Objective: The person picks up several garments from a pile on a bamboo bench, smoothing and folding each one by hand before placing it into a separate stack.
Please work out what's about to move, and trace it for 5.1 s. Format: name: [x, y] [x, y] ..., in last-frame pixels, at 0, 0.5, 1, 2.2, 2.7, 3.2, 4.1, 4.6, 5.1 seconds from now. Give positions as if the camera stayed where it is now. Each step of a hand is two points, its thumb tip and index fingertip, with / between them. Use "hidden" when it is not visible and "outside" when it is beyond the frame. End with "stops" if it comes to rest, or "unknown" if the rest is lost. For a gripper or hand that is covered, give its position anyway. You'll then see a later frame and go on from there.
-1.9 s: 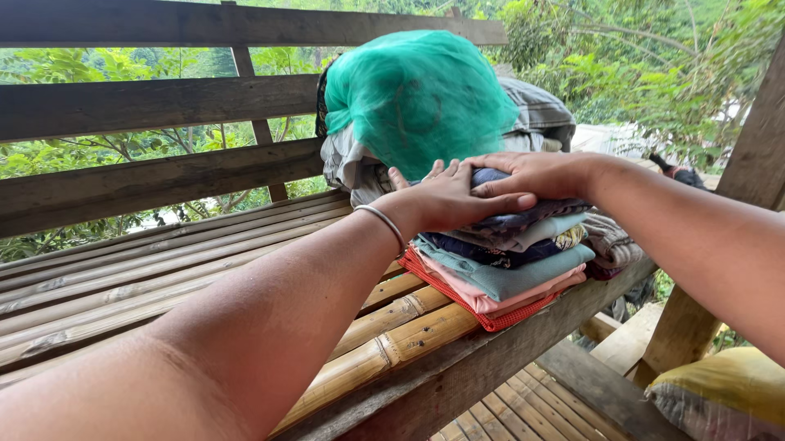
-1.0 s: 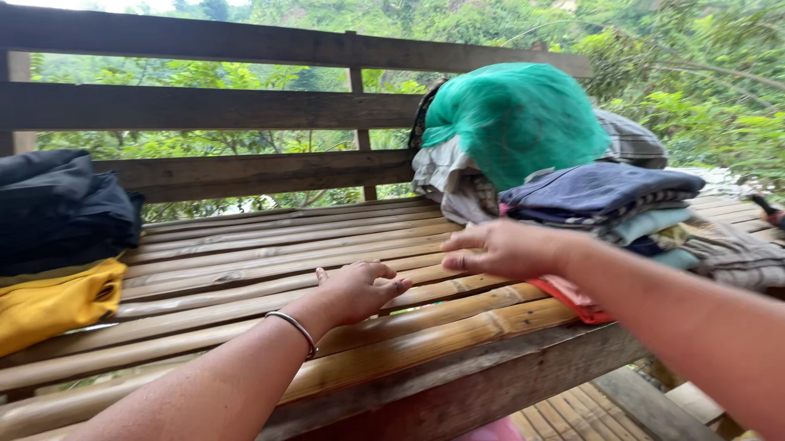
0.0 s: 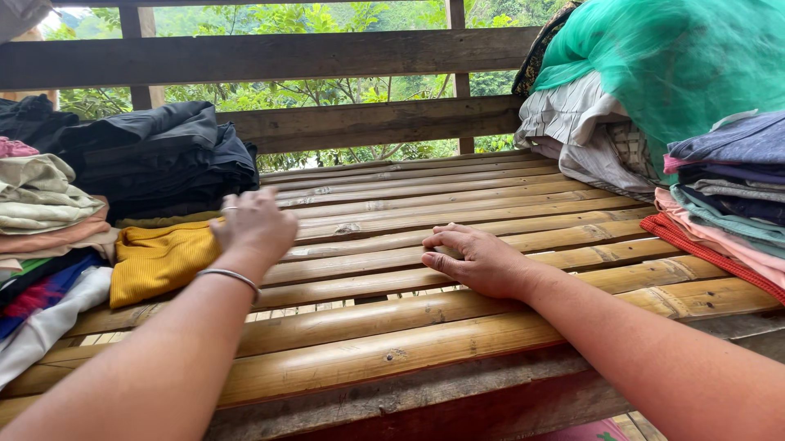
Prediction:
mustard yellow ribbed shirt: [166, 258] [289, 244] [494, 199] [475, 209] [443, 166] [445, 191] [465, 244] stops
left hand: [282, 215]/[269, 193] [361, 235]/[340, 232] [476, 86]/[492, 102] [312, 141]/[312, 146] [303, 102]/[309, 105] [312, 182]/[310, 185] [448, 240]/[445, 227] [477, 268]/[462, 240] [486, 274]/[468, 249]
right hand: [427, 260]/[429, 246] [435, 262]/[439, 249] [483, 252]/[469, 226] [631, 179]/[644, 180] [574, 94]/[558, 88] [568, 162]/[555, 173] [503, 236]/[498, 219] [527, 254]/[533, 223] [540, 264]/[543, 228]

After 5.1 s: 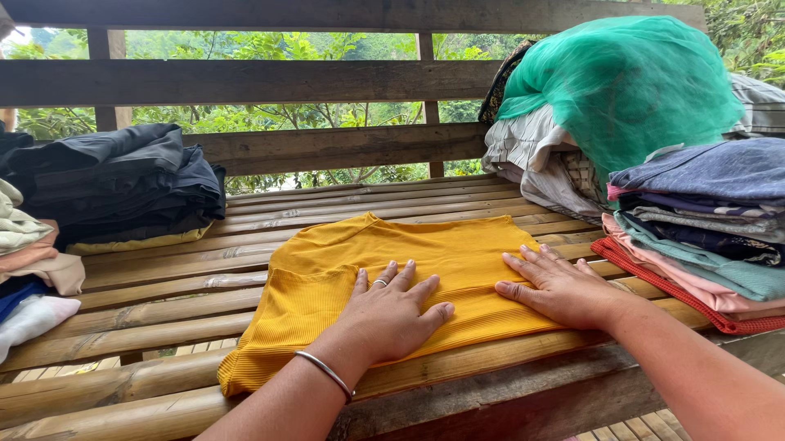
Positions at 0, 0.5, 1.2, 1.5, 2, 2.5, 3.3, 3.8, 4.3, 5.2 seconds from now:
mustard yellow ribbed shirt: [423, 272] [402, 289] [399, 296] [405, 288] [397, 294] [393, 295] [416, 287] [434, 291] [419, 297] [405, 297]
left hand: [450, 305]/[434, 278] [313, 280]/[324, 264] [308, 275]/[310, 267] [305, 307]/[313, 305] [301, 329]/[284, 320] [283, 298]/[278, 295] [395, 303]/[387, 276] [409, 310]/[387, 284] [319, 224]/[311, 224] [301, 220]/[291, 216]
right hand: [505, 292]/[507, 255] [494, 284]/[503, 250] [382, 326]/[386, 276] [391, 334]/[391, 286] [380, 266]/[381, 288] [382, 307]/[395, 301] [422, 293]/[416, 273] [503, 292]/[506, 256] [506, 239]/[516, 241] [502, 214]/[505, 212]

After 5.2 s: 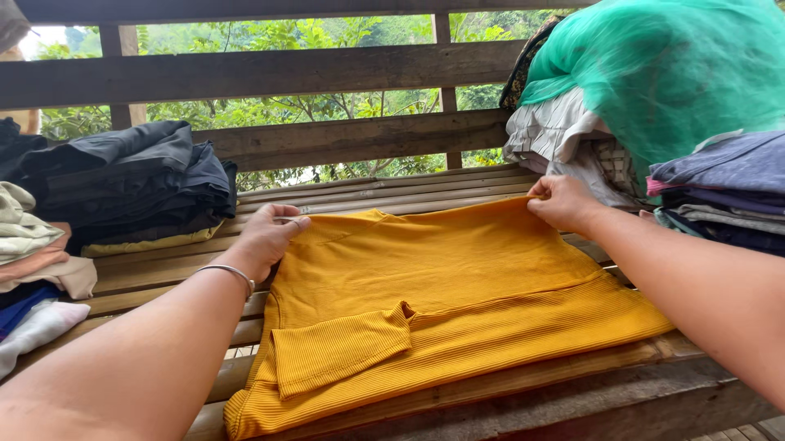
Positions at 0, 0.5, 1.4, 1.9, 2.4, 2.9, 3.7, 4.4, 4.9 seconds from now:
mustard yellow ribbed shirt: [423, 300] [460, 326] [438, 338] [444, 345] [437, 349] [432, 348] [449, 325] stops
left hand: [310, 217]/[300, 213] [302, 299]/[303, 269] [316, 295]/[298, 271] [320, 334]/[288, 299] [294, 304]/[315, 277] [312, 312]/[306, 275] [412, 317]/[378, 282] [405, 332]/[398, 277] [417, 350]/[413, 330]
right hand: [529, 208]/[533, 205] [626, 258]/[618, 248] [410, 295]/[404, 278] [421, 316]/[411, 298] [437, 331]/[392, 308] [439, 331]/[396, 300] [458, 270]/[424, 264] [509, 311]/[506, 264] [513, 307]/[511, 265]

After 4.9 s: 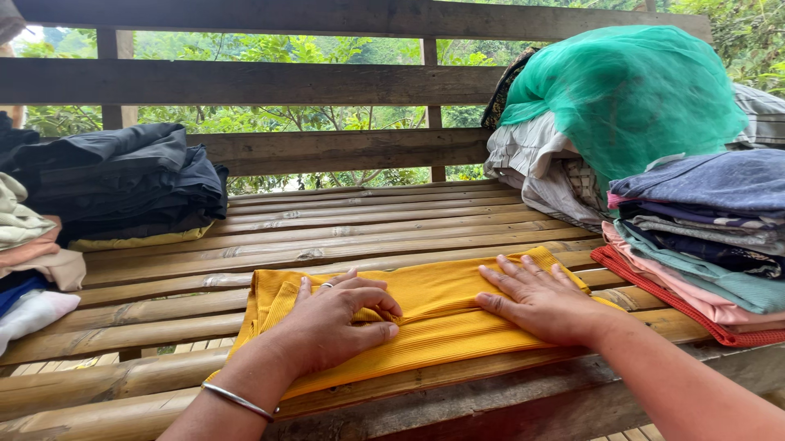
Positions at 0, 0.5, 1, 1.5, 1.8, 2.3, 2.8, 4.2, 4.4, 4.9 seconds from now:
mustard yellow ribbed shirt: [423, 315] [427, 311] [434, 313] [449, 314] [449, 306] [442, 290] [427, 293] [428, 311] [430, 303] [430, 302]
left hand: [398, 335]/[395, 320] [391, 324]/[407, 303] [402, 326]/[416, 304] [417, 325]/[411, 277] [432, 331]/[410, 280] [461, 319]/[406, 240] [456, 321]/[404, 241] [395, 273]/[392, 273] [387, 263]/[378, 249] [406, 331]/[385, 317]
right hand: [484, 302]/[484, 267] [531, 280]/[557, 267] [537, 268]/[541, 254] [554, 265]/[541, 218] [557, 265]/[535, 245] [519, 239]/[493, 208] [477, 249]/[479, 226] [437, 257]/[431, 246] [478, 269]/[475, 266] [470, 293]/[473, 279]

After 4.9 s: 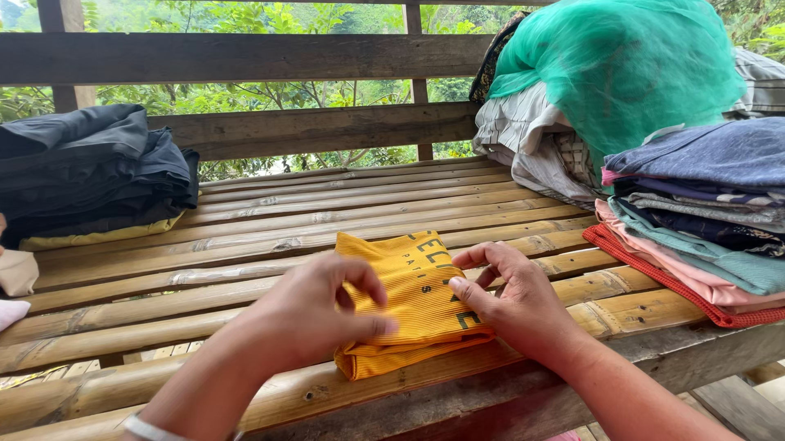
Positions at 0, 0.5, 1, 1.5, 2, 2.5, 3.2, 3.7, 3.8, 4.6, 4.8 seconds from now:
mustard yellow ribbed shirt: [411, 300] [395, 309] [395, 309] [395, 309] [398, 306] [413, 312] [434, 252] [439, 271] [443, 273] [450, 264] [450, 264]
left hand: [386, 331]/[363, 314] [383, 233]/[388, 220] [384, 273]/[368, 246] [386, 340]/[332, 251] [391, 343]/[333, 252] [391, 270]/[414, 231] [411, 297]/[400, 271] [465, 259]/[443, 232] [460, 260]/[437, 232] [406, 226]/[353, 222] [411, 231]/[363, 254]
right hand: [457, 285]/[460, 268] [444, 233]/[441, 226] [397, 269]/[398, 243] [377, 251]/[388, 217] [416, 272]/[435, 256] [429, 274]/[416, 243] [497, 239]/[477, 229] [474, 266]/[467, 235] [491, 282]/[480, 246] [612, 304]/[602, 270] [620, 302]/[609, 273]

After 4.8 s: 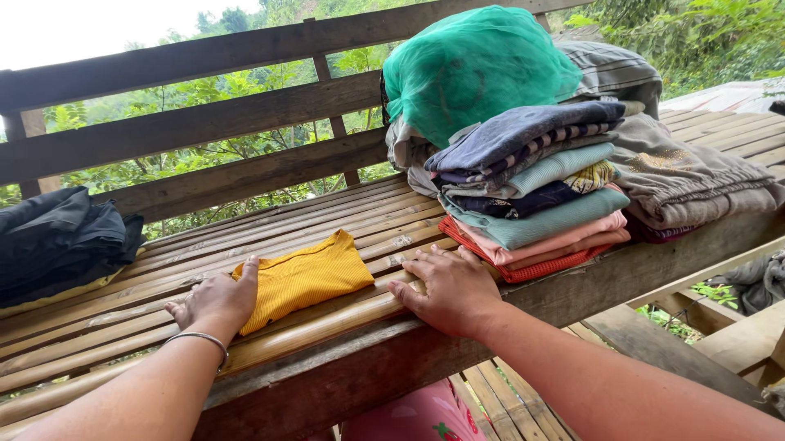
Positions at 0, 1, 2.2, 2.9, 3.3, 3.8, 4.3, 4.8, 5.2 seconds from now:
mustard yellow ribbed shirt: [304, 279] [304, 279] [304, 279] [304, 279] [312, 283] [304, 288] [308, 189] [502, 67] [534, 116]
left hand: [253, 258]/[226, 285] [268, 277]/[235, 278] [223, 289]/[202, 270] [235, 283]/[214, 282] [252, 293]/[227, 271] [236, 275]/[227, 272] [212, 166]/[255, 153] [412, 43]/[429, 46] [451, 105]/[459, 106]
right hand: [393, 288]/[406, 264] [390, 291]/[403, 272] [361, 291]/[376, 273] [363, 295]/[377, 277] [351, 265]/[379, 273] [332, 293]/[360, 288] [352, 195]/[339, 214] [547, 18]/[548, 1] [594, 68]/[593, 58]

